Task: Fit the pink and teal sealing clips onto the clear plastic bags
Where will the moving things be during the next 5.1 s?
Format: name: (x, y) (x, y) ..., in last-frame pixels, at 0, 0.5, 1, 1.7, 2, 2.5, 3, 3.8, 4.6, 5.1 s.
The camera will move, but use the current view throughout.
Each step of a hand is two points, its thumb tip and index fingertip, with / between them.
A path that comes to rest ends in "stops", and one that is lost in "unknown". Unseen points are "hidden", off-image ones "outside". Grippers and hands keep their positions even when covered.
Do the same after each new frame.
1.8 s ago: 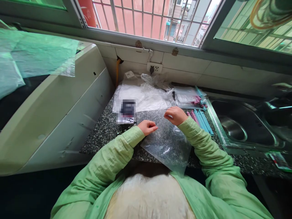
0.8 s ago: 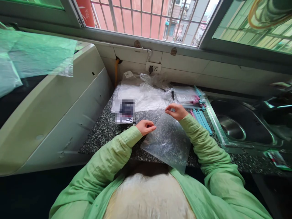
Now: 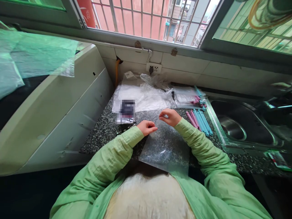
clear plastic zip bag: (166, 146) (166, 146) (168, 141) (168, 143) (168, 142) stops
left hand: (159, 129)/(152, 131) (159, 130)/(152, 132) (159, 128)/(150, 130) (158, 125)/(151, 128) (157, 124)/(151, 127) (157, 123)/(151, 127) (154, 120)/(150, 123) stops

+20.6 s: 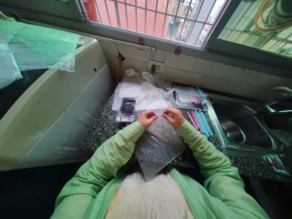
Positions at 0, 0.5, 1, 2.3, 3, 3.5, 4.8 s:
left hand: (158, 117)/(156, 118) (157, 116)/(156, 118) (154, 112)/(152, 114) (155, 113)/(154, 114) (156, 112)/(154, 115) (156, 113)/(154, 116) (155, 113)/(156, 114)

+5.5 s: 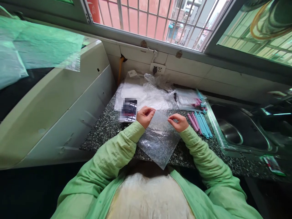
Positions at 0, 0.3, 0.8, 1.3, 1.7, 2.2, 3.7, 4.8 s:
right hand: (168, 119)/(168, 121) (168, 118)/(169, 121) (169, 118)/(169, 121) (172, 119)/(172, 120) (172, 117)/(171, 119) (173, 118)/(172, 118) (179, 118)/(178, 118) (173, 119)/(173, 121)

